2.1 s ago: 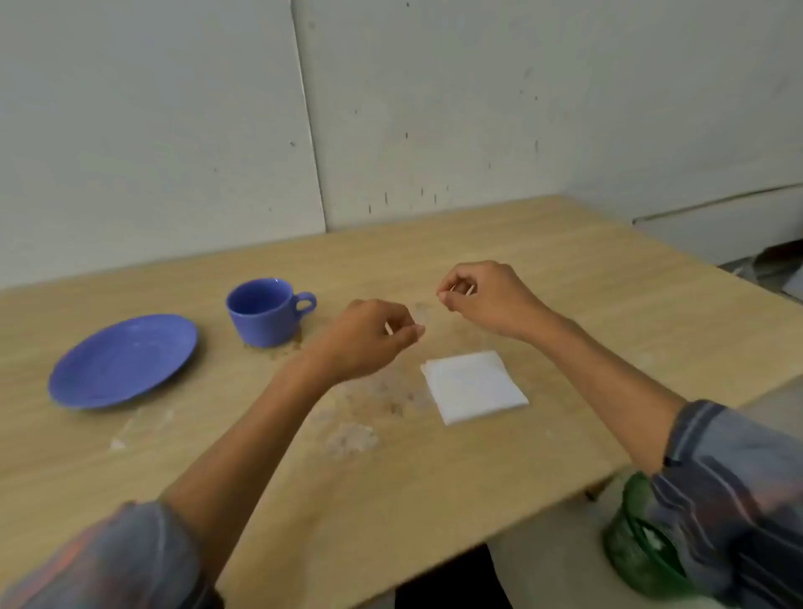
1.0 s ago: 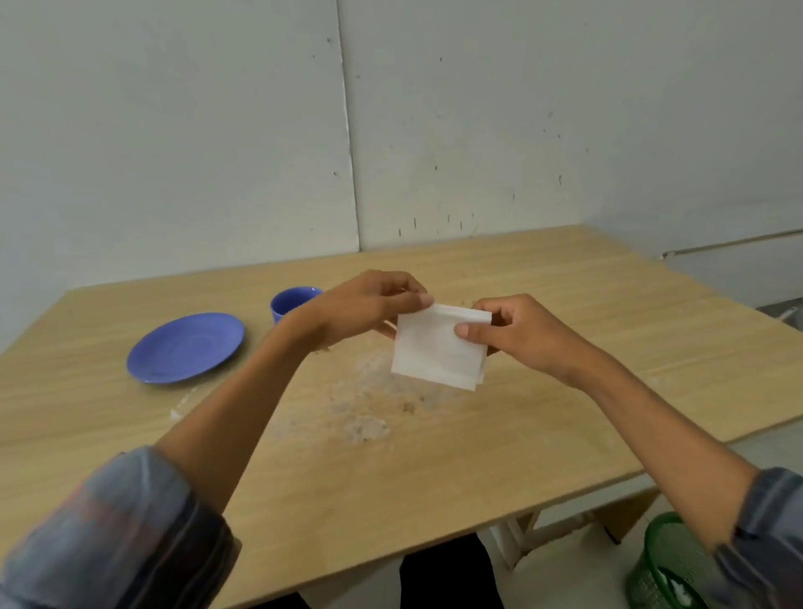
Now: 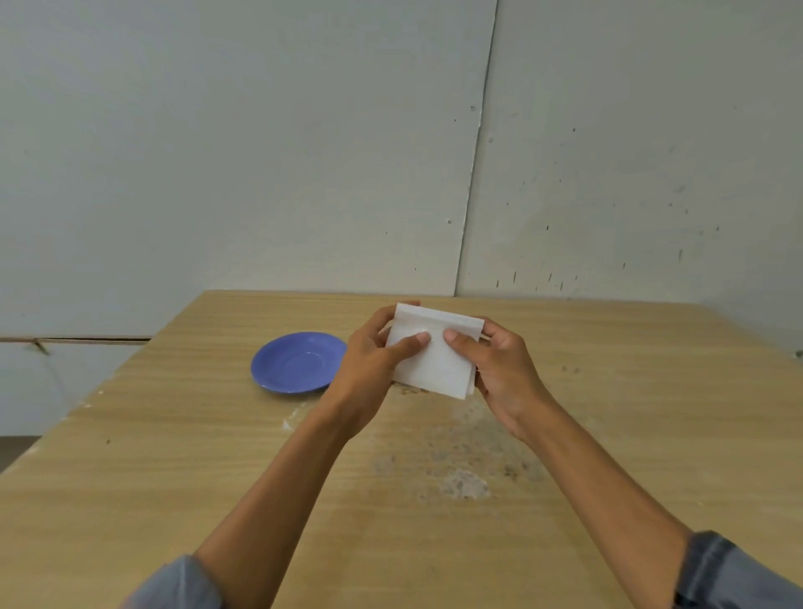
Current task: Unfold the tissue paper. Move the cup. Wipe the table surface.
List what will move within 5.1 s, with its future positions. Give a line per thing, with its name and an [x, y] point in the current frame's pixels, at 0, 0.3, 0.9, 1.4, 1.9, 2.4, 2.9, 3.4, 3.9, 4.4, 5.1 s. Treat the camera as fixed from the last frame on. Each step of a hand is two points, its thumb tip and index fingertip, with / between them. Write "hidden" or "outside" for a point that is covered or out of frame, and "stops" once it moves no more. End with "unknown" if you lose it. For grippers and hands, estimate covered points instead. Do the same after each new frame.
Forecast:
white tissue paper: [434, 352] [421, 352] [398, 332] [395, 334] [368, 354] [385, 404] [405, 388] [465, 384] [464, 383] [445, 355] [412, 362]
blue cup: [410, 362] [410, 362] [410, 362] [410, 362] [410, 362] [407, 352] [421, 338] [483, 340] stops
left hand: [426, 335]/[421, 310] [405, 331]/[408, 324] [405, 307]/[400, 288] [382, 328]/[390, 321] [368, 333]/[365, 341] [390, 387]/[384, 343] [409, 368]/[406, 329] [471, 366]/[469, 334] [471, 366]/[460, 337] [451, 339]/[445, 338] [382, 378]/[388, 372]
right hand: [447, 333]/[444, 325] [440, 332]/[436, 324] [416, 328]/[414, 321] [423, 326]/[416, 319] [449, 334]/[432, 328] [440, 346]/[434, 349] [455, 336]/[448, 340] [515, 339]/[507, 344] [520, 342]/[514, 345] [447, 352]/[447, 337] [438, 366]/[420, 359]

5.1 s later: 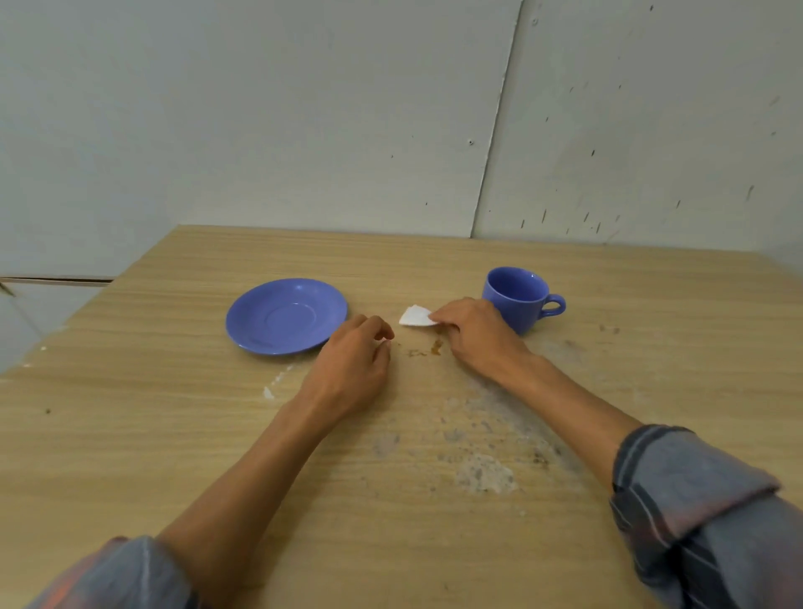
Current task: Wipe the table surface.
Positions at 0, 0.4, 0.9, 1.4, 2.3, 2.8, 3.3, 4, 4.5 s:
white tissue paper: [420, 316] [431, 323] [431, 331] [429, 316] [405, 299] [387, 315] [406, 316] [416, 315] [362, 317]
left hand: [385, 339]/[392, 331] [373, 348]/[378, 334] [373, 349]/[380, 337] [373, 350]/[380, 338] [372, 365]/[372, 337] [371, 369]/[371, 339] stops
right hand: [453, 324]/[431, 314] [452, 352]/[438, 344] [442, 338]/[431, 336] [443, 315]/[433, 318] [420, 310]/[407, 307] [405, 320]/[389, 319] [422, 323]/[408, 320] [432, 323]/[419, 319] [384, 327]/[372, 327]

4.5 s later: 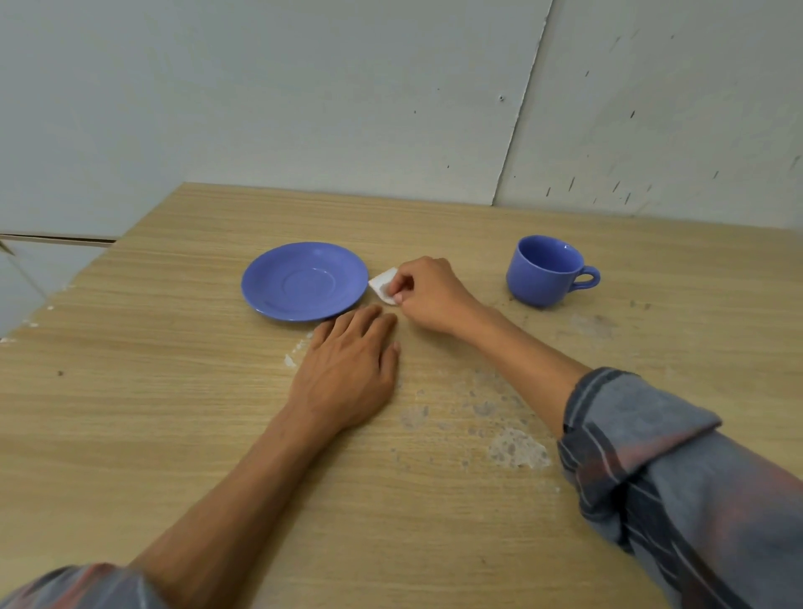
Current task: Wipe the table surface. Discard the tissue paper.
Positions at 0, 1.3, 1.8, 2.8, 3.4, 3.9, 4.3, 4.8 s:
white tissue paper: [384, 285] [417, 277] [398, 277] [475, 315] outside outside hidden outside
left hand: [396, 339]/[394, 312] [397, 338]/[393, 310] [396, 339]/[392, 311] [442, 310]/[441, 271] outside outside outside outside
right hand: [407, 296]/[394, 296] [432, 288]/[418, 286] [417, 289]/[403, 287] [467, 318]/[457, 309] outside outside outside outside

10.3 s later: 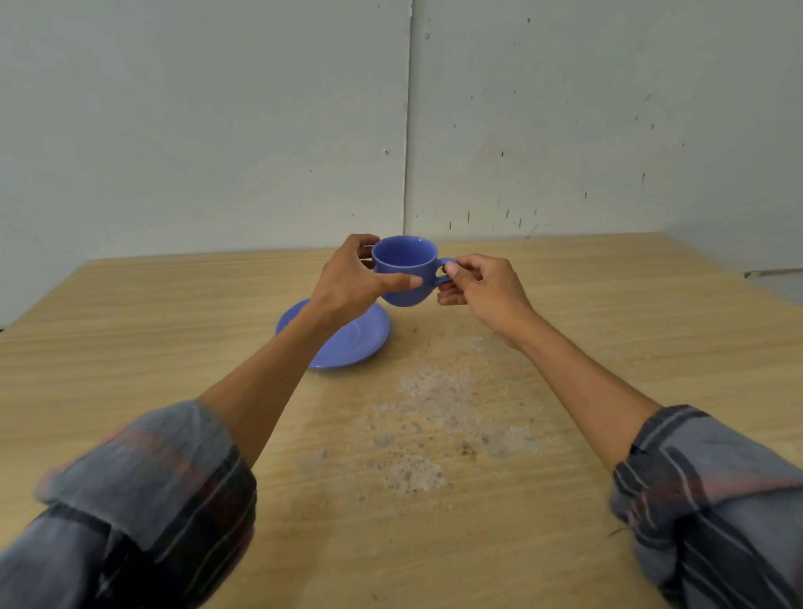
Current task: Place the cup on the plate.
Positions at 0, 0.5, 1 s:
blue cup: [405, 270] [329, 297] [335, 306]
left hand: [420, 279]/[381, 240] [341, 310]/[302, 273] [344, 318]/[306, 281]
right hand: [453, 265]/[442, 269] [373, 291]/[364, 296] [378, 300]/[374, 304]

